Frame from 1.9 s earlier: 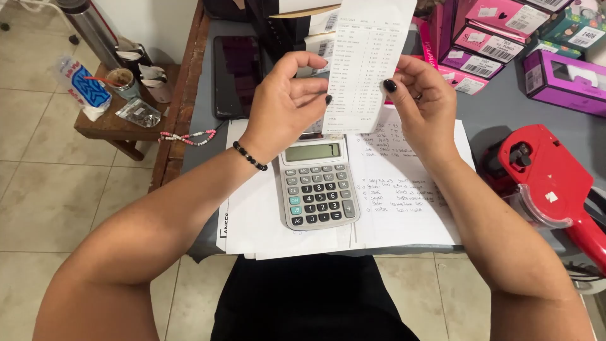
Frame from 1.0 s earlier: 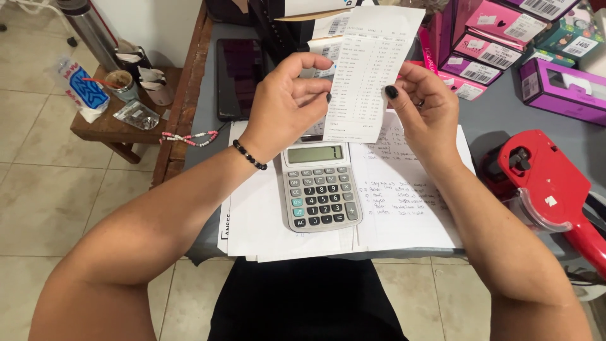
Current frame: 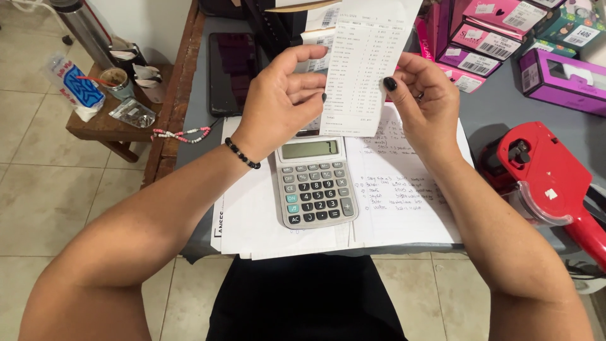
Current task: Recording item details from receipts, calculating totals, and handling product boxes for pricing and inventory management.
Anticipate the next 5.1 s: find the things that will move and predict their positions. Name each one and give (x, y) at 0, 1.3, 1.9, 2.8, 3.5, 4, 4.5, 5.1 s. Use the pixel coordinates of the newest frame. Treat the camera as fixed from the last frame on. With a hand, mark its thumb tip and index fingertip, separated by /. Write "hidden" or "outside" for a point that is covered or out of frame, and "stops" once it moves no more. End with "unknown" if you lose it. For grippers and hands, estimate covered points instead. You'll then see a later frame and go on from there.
printed white receipt: (363, 68) (358, 72) (353, 80) (350, 86) (347, 85) (229, 166) (255, 180) (255, 180)
black pen: hidden hidden hidden hidden hidden hidden (485, 191) (600, 216)
left hand: (324, 96)/(325, 53) (319, 83)/(315, 42) (313, 79)/(311, 42) (312, 77)/(310, 43) (312, 76)/(308, 45) (201, 146)/(200, 130) unknown
right hand: (389, 80)/(393, 55) (386, 85)/(389, 61) (381, 93)/(383, 67) (377, 96)/(379, 72) (381, 95)/(380, 71) (469, 112)/(463, 123) (491, 199)/(508, 214) (574, 202)/(579, 200)

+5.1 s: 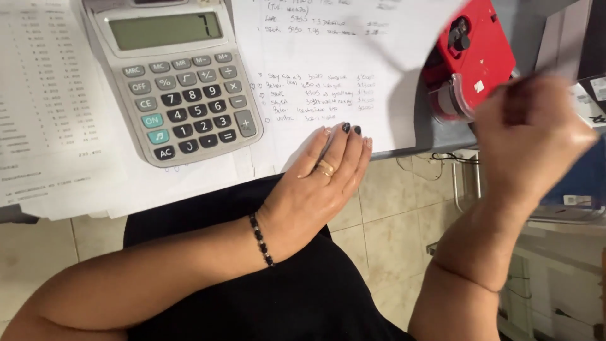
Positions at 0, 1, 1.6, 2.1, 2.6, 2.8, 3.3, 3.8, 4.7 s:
black pen: (516, 109) (450, 114) (451, 110) (454, 112) (453, 113) (456, 110) (461, 111) (456, 111) (454, 110)
right hand: (497, 94)/(503, 91) (369, 116)/(372, 108) (369, 117)/(371, 108) (374, 117)/(376, 107) stops

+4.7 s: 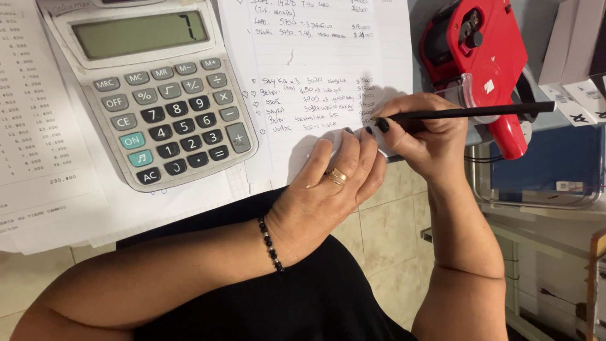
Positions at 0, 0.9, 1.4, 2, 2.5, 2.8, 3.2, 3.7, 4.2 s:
black pen: (462, 113) (466, 109) (476, 94) (415, 35) (414, 61) (414, 61) (414, 61) (414, 61) hidden
red price label gun: (481, 59) (481, 59) (481, 59) (481, 59) (481, 59) (481, 59) (499, 62) (436, 233) (389, 228)
left hand: (347, 165)/(377, 147) (347, 164)/(376, 147) (354, 166)/(374, 147) (366, 187)/(390, 168) (119, 95)/(76, 41) (169, 206)/(113, 43) (169, 213)/(123, 34) (447, 287)/(461, 186) (394, 255)/(393, 180)
right hand: (380, 121)/(382, 114) (384, 119)/(387, 116) (398, 109)/(397, 109) (418, 63)/(448, 52) (485, 40)/(480, 28) (469, 125)/(501, 80) (494, 129)/(548, 59) (362, 256)/(359, 244) (405, 232)/(409, 220)

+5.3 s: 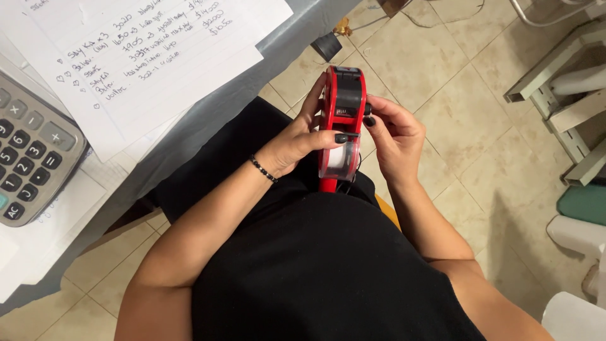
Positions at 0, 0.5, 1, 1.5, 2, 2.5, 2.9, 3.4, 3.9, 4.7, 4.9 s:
right hand: (365, 114)/(369, 99) (366, 116)/(369, 103) (384, 107)/(372, 130) (380, 118)/(369, 113) (378, 117)/(370, 114) (379, 117)/(372, 108) (378, 117)/(371, 105) (372, 119)/(372, 103) (373, 122)/(372, 109) (368, 118)/(374, 108) (368, 113)/(371, 115)

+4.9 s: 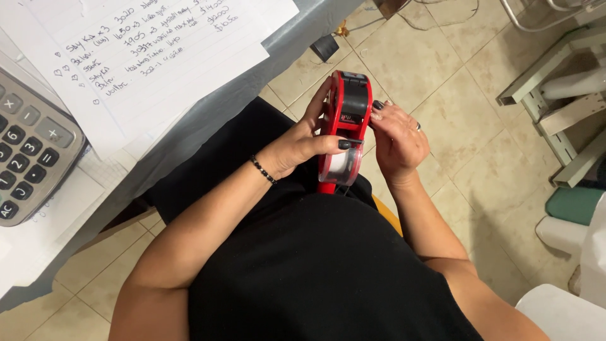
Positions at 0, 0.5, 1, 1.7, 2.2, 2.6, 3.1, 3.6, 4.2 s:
red price label gun: (346, 123) (345, 122) (344, 122) (369, 94) (419, 101) (463, 13) outside outside outside
small white price sticker: hidden hidden hidden hidden hidden (267, 220) (173, 153) (139, 59) outside
left hand: (351, 151)/(333, 77) (350, 149)/(331, 77) (349, 148)/(330, 76) (367, 150)/(330, 27) (374, 175)/(372, 45) unknown
right hand: (368, 114)/(372, 116) (368, 120)/(374, 113) (367, 120)/(381, 118) (358, 168)/(377, 132) (395, 115)/(391, 83) (505, 18)/outside outside (185, 50)/(163, 20) outside

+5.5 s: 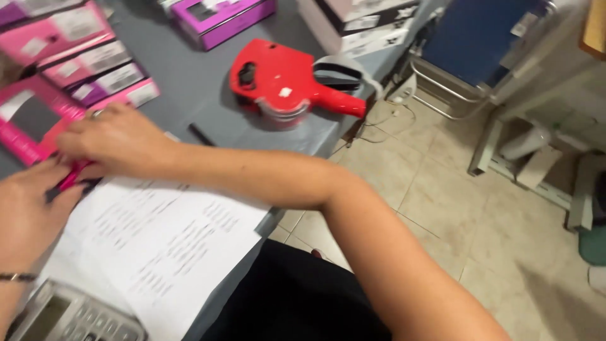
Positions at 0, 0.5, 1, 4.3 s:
hot pink Volpaia box: (40, 123) (90, 150) (51, 145) hidden
right hand: (74, 174)/(65, 148) (111, 142)/(108, 136) (90, 151)/(93, 139) (167, 10)/outside

